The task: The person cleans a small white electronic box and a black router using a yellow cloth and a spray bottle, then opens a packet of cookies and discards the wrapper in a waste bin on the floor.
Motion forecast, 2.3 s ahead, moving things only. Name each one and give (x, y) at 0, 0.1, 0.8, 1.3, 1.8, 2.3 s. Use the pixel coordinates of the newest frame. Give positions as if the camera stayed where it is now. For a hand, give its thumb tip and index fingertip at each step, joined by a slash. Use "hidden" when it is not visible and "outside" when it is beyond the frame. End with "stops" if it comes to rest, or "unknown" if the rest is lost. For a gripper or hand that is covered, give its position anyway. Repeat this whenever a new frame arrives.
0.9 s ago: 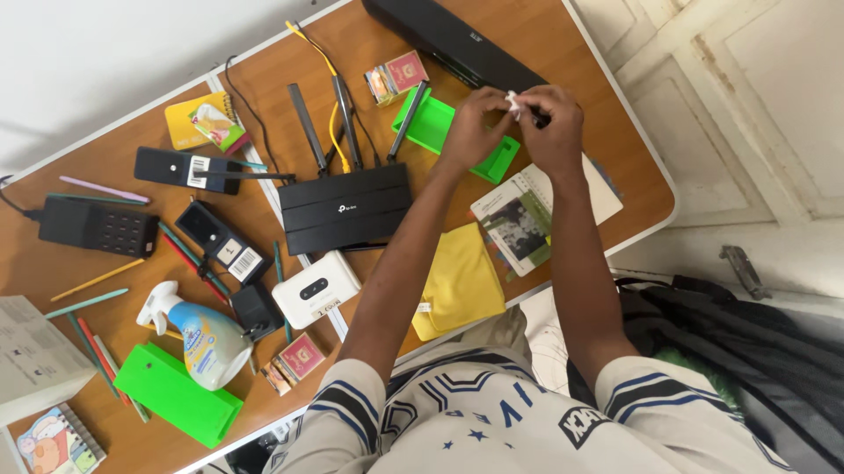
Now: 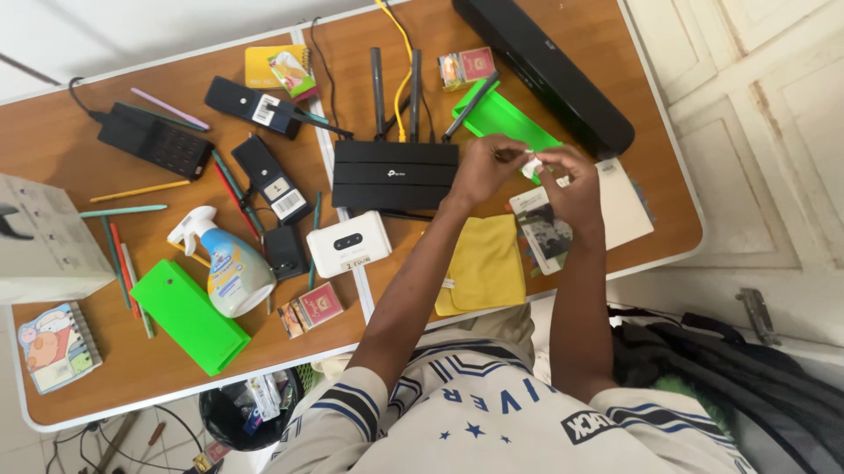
small crumpled white wrapper: (531, 166) (525, 177) (441, 226) (387, 268) (327, 334) (273, 395)
left hand: (527, 158)/(523, 150) (522, 169)/(522, 162) (431, 236)/(434, 228) (382, 282)/(375, 265) (324, 343)/(322, 334) (277, 400)/(271, 393)
right hand: (539, 168)/(536, 156) (531, 177)/(531, 166) (448, 223)/(451, 214) (400, 267)/(394, 258) (342, 338)/(330, 328) (295, 404)/(275, 397)

